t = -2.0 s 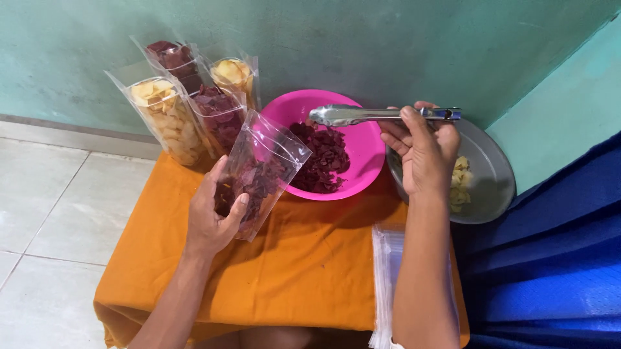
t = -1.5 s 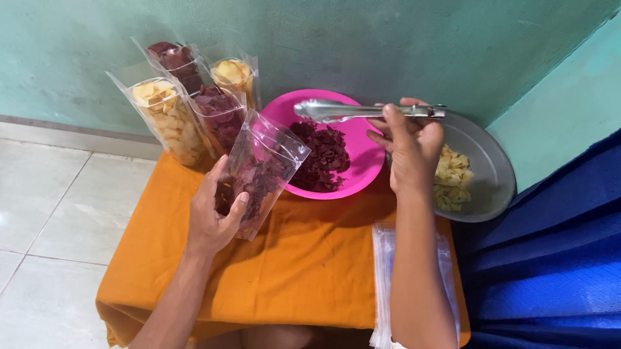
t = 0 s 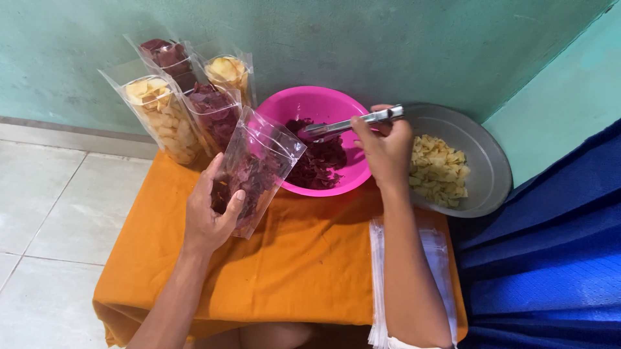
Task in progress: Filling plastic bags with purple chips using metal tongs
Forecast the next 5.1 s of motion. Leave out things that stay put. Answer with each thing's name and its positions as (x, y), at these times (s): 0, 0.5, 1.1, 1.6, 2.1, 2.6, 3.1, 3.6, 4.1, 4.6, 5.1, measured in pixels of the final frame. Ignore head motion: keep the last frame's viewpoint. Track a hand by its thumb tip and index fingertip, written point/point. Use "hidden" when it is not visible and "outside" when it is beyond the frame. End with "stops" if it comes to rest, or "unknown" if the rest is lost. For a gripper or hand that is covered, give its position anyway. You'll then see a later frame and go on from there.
metal tongs: (351, 123) (361, 121) (373, 110) (359, 109) (353, 124) (378, 113) (352, 122) (367, 96) (353, 94) (334, 154) (339, 166)
clear plastic bag partly filled with purple chips: (256, 174) (257, 174) (255, 174) (254, 173) (256, 174) (255, 174) (257, 173) (253, 175) (246, 174) (239, 174) (255, 185)
left hand: (243, 193)/(223, 154) (244, 195)/(224, 156) (242, 194)/(222, 154) (242, 194)/(222, 153) (243, 194)/(223, 155) (242, 193)/(222, 154) (244, 194)/(224, 155) (239, 195)/(217, 154) (235, 196)/(208, 152) (233, 194)/(214, 176) (224, 199)/(240, 183)
right hand: (351, 119)/(372, 109) (358, 121)/(376, 110) (400, 105)/(413, 100) (385, 103)/(398, 99) (352, 124)/(370, 112) (391, 108)/(412, 100) (347, 123)/(366, 112) (392, 85)/(410, 78) (377, 84)/(397, 76) (354, 148)/(375, 128) (290, 212)/(281, 202)

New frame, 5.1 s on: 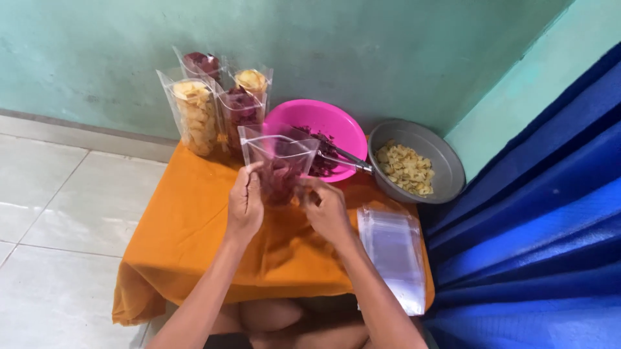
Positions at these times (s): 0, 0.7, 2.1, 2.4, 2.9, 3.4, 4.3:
clear plastic bag partly filled with purple chips: (278, 169) (323, 190) (311, 188) (311, 194) (319, 197) (290, 176) (261, 166)
left hand: (253, 178)/(264, 168) (299, 207)/(295, 200) (316, 215)/(310, 194) (301, 202)/(289, 177) (305, 220)/(290, 180) (316, 196)/(298, 139) (271, 204)/(249, 149)
right hand: (302, 191)/(296, 183) (337, 205)/(331, 203) (355, 214)/(373, 199) (331, 205)/(333, 193) (328, 206)/(321, 201) (319, 208)/(313, 199) (355, 169)/(351, 153)

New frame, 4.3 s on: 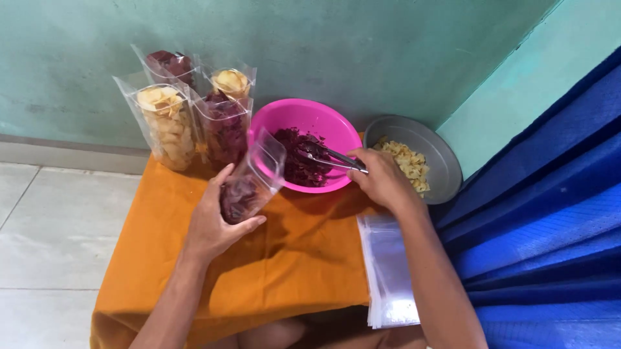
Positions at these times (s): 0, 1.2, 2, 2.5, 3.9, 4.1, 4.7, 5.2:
metal tongs: (333, 158) (340, 116) (352, 112) (343, 122) (333, 129) (330, 130) (334, 129) (351, 120)
clear plastic bag partly filled with purple chips: (250, 182) (251, 172) stops
left hand: (266, 224)/(235, 164) (262, 210)/(229, 167) (263, 201)/(229, 164) stops
right hand: (352, 176)/(346, 158) (347, 111)/(362, 102) (360, 107)/(376, 99) (345, 116)/(360, 111) (334, 124)/(348, 118) (332, 127)/(344, 119) (337, 123)/(351, 115) (364, 111)/(376, 106)

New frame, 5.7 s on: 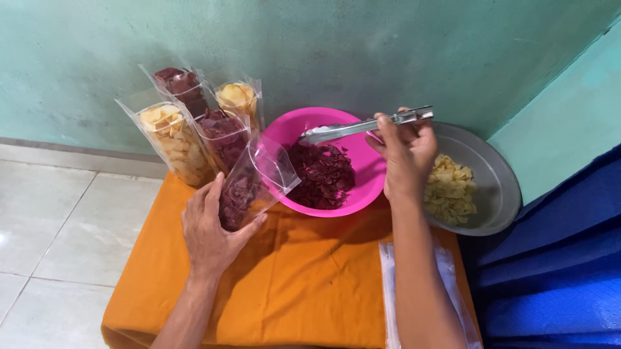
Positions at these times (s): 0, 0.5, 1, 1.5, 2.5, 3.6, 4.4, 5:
metal tongs: (366, 126) (323, 144) (366, 127) (363, 125) (379, 123) (320, 150) (370, 133) (382, 131)
right hand: (384, 118)/(405, 111) (323, 143)/(343, 131) (387, 120)/(405, 114) (391, 116)/(408, 112) (406, 115)/(421, 115) (317, 150)/(337, 131) (373, 129)/(395, 123) (386, 122)/(410, 118)

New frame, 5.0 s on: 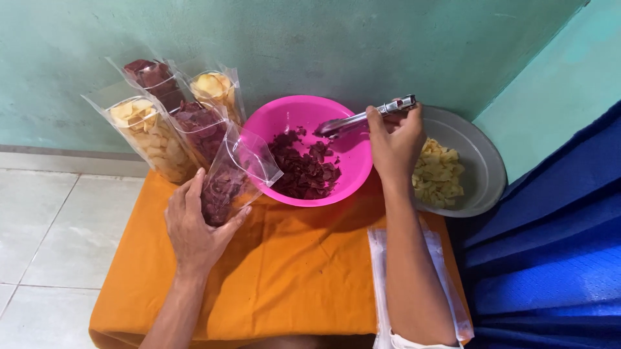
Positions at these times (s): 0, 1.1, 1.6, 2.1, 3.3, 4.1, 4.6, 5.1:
metal tongs: (365, 116) (326, 123) (345, 109) (340, 104) (319, 127) (359, 118) stops
right hand: (368, 107)/(393, 102) (331, 119)/(349, 109) (372, 94)/(388, 89) (366, 94)/(386, 89) (319, 125)/(336, 112) (354, 114)/(376, 102) (359, 120)/(377, 109) (363, 114)/(385, 110)

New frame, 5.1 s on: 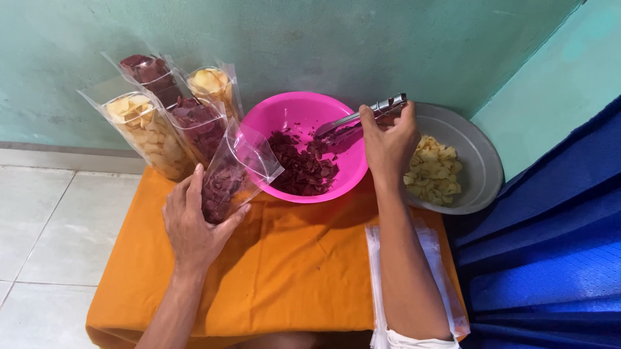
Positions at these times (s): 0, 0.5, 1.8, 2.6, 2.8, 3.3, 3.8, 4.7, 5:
metal tongs: (359, 118) (351, 117) (341, 119) (360, 113) (360, 107) (354, 107) (327, 119) (347, 117) (323, 127)
right hand: (362, 110)/(385, 106) (347, 110)/(369, 105) (334, 117)/(357, 103) (371, 101)/(391, 94) (390, 92)/(408, 87) (372, 93)/(397, 85) (327, 118)/(350, 109) (352, 109)/(377, 101) (329, 124)/(351, 107)

